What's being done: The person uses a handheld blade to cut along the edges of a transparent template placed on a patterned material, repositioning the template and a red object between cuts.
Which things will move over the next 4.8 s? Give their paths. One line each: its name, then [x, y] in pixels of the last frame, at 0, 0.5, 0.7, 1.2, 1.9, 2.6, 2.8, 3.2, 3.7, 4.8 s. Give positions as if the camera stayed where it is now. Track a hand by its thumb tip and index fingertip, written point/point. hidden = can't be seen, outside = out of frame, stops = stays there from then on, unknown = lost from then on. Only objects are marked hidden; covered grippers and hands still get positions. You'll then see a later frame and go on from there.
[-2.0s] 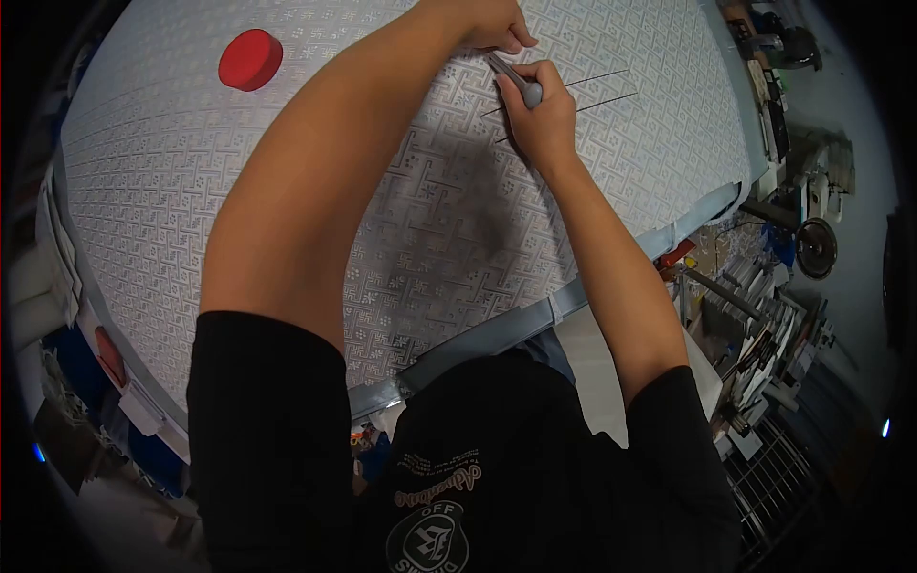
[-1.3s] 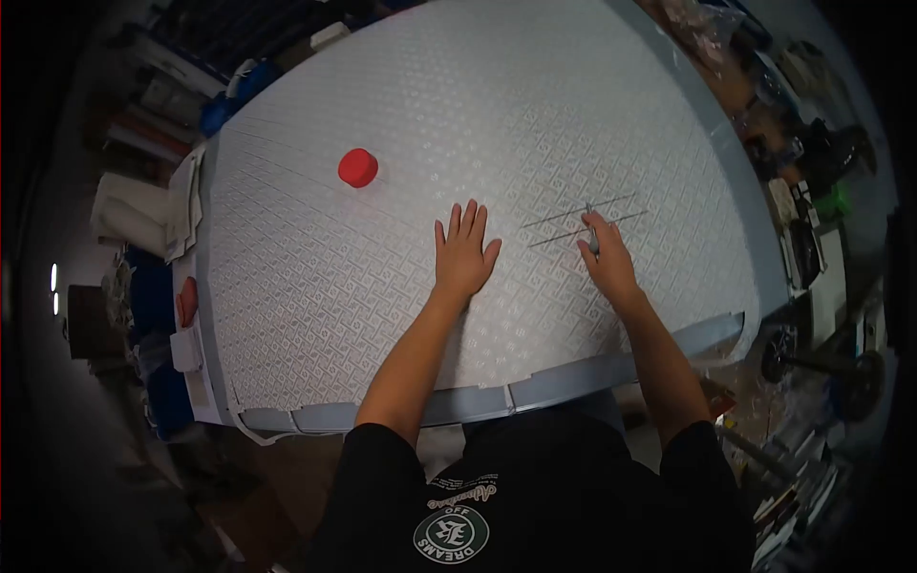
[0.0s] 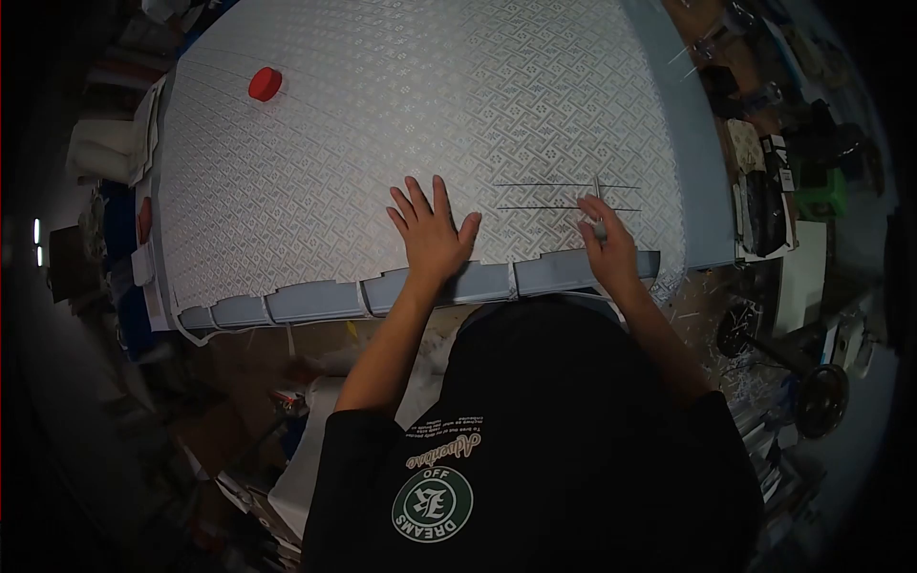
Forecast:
transparent template with two black lines: [567, 196] [582, 197] [584, 204] stops
gray utility knife: [599, 212] [646, 210] [653, 214] [654, 218] stops
left hand: [470, 214]/[429, 178] [537, 241]/[513, 201] [544, 248]/[521, 210] [544, 246]/[523, 211] [544, 244]/[523, 213] [542, 245]/[525, 213] [541, 245]/[522, 214] [541, 246]/[522, 213] [544, 245]/[524, 213] [568, 227]/[559, 206]
right hand: [579, 226]/[586, 197] [620, 234]/[635, 192] [626, 237]/[640, 196] [627, 237]/[640, 218] [624, 237]/[641, 203] [624, 236]/[639, 212] [624, 238]/[639, 223] [624, 238]/[639, 226] [623, 239]/[637, 214] [625, 237]/[643, 201]

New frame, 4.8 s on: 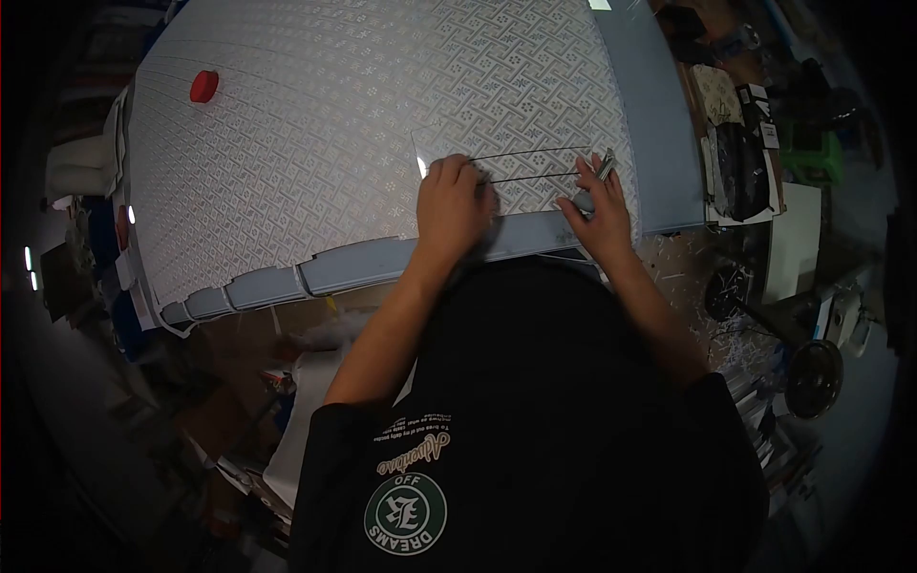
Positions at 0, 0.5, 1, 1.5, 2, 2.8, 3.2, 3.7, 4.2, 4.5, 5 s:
gray utility knife: [596, 182] [636, 209] [615, 217] [613, 214] [605, 158] [615, 103] [594, 101] [586, 110] [574, 118] [580, 117] [578, 93]
left hand: [490, 193]/[477, 171] [545, 165]/[540, 120] [572, 184]/[561, 116] [571, 183]/[563, 115] [572, 185]/[563, 116] [564, 185]/[562, 120] [565, 185]/[563, 119] [571, 188]/[562, 116] [564, 173]/[556, 115] [569, 185]/[546, 117] [570, 189]/[540, 120]
right hand: [561, 200]/[578, 158] [615, 202]/[628, 184] [606, 216]/[616, 208] [606, 212]/[617, 208] [597, 156]/[607, 151] [609, 111]/[609, 100] [588, 109]/[586, 99] [573, 114]/[581, 107] [561, 117]/[574, 112] [571, 117]/[581, 109] [576, 102]/[575, 92]

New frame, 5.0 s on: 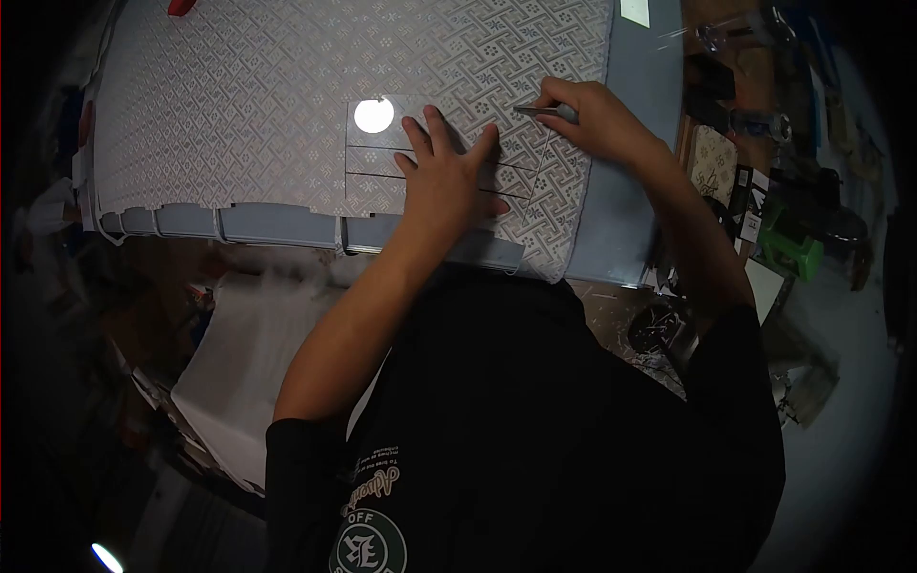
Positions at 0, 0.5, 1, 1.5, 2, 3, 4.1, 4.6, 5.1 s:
gray utility knife: [547, 112] [406, 86] [400, 86] [370, 92] [534, 138] [546, 235] [447, 214] [372, 200] [371, 207]
left hand: [499, 209]/[493, 127] [496, 206]/[491, 126] [497, 206]/[487, 128] [496, 207]/[488, 125] [486, 194]/[486, 122] [484, 199]/[449, 113] [404, 175]/[410, 110] [382, 154]/[413, 107] [385, 161]/[412, 106]
right hand: [539, 121]/[544, 110] [400, 99]/[402, 84] [394, 95]/[396, 80] [366, 105]/[366, 88] [522, 141]/[525, 123] [544, 242]/[544, 230] [448, 217]/[447, 209] [376, 205]/[371, 196] [371, 213]/[368, 205]

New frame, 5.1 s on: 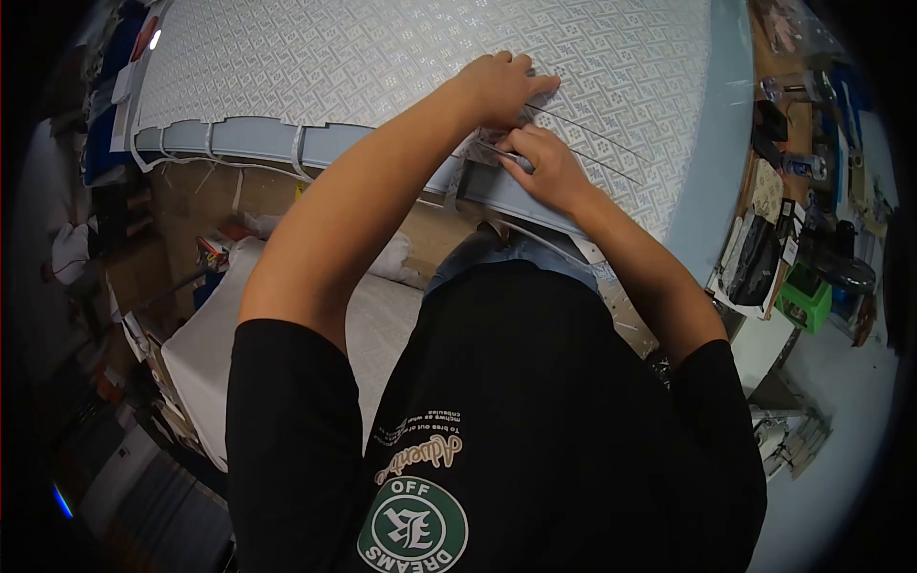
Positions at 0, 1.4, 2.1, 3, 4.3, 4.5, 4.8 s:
transparent template with two black lines: [559, 129] [563, 132] [559, 138] [563, 128] [556, 116] [564, 107] [572, 109]
gray utility knife: [507, 155] [474, 157] [500, 75] [542, 74] [600, 130] [609, 122] [613, 122]
left hand: [517, 121]/[557, 79] [496, 125]/[589, 90] [529, 75]/[591, 97] [565, 89]/[563, 81] [435, 63]/[415, 27] [445, 67]/[417, 29] [445, 66]/[416, 29]
right hand: [504, 161]/[506, 151] [467, 155]/[474, 148] [492, 73]/[504, 66] [532, 72]/[544, 67] [585, 138]/[596, 106] [593, 131]/[604, 102] [596, 129]/[607, 101]

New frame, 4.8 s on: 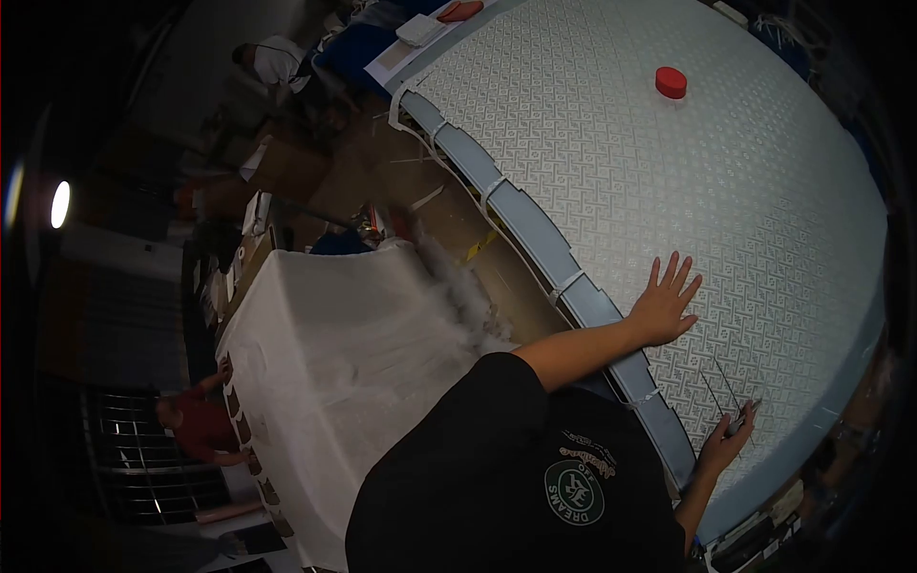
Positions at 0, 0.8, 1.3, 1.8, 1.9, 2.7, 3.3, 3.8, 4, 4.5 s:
transparent template with two black lines: [728, 394] [745, 366] [771, 353] [766, 357] stops
gray utility knife: [741, 418] [775, 408] [785, 412] [786, 417] stops
left hand: [693, 321]/[696, 277] [704, 345]/[723, 307] [737, 332]/[755, 311] unknown
right hand: [730, 417]/[748, 403] [752, 403]/[769, 395] [764, 405]/[790, 393] [763, 405]/[781, 405] [766, 405]/[782, 405] [769, 405]/[781, 407] stops

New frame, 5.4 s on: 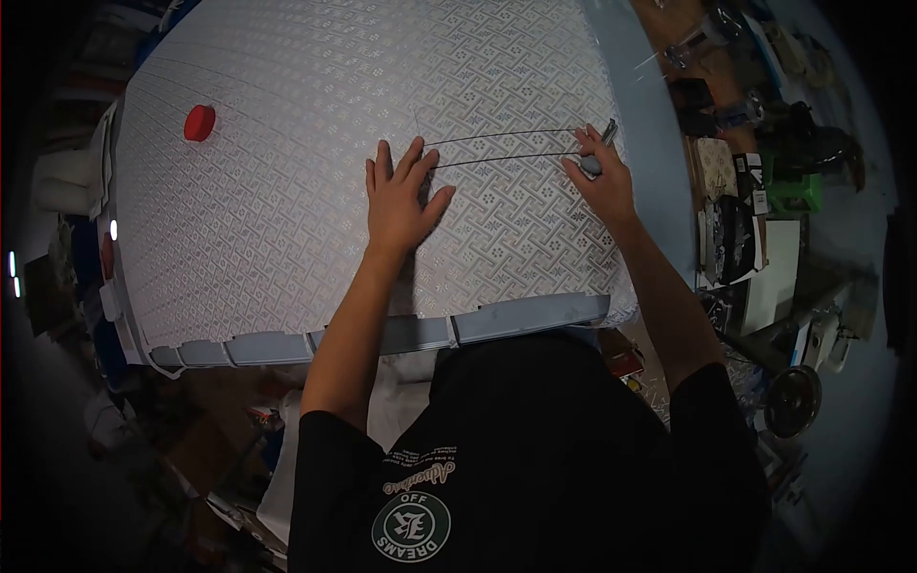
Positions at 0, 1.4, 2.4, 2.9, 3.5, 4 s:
gray utility knife: [600, 149] [598, 146] [614, 191] [611, 187] [603, 152] [599, 105]
left hand: [449, 190]/[434, 153] [548, 154]/[533, 122] [562, 157]/[532, 101] [566, 158]/[548, 97] stops
right hand: [567, 163]/[581, 156] [566, 162]/[575, 132] [603, 192]/[612, 184] [603, 190]/[613, 186] [596, 152]/[606, 149] [590, 106]/[600, 103]

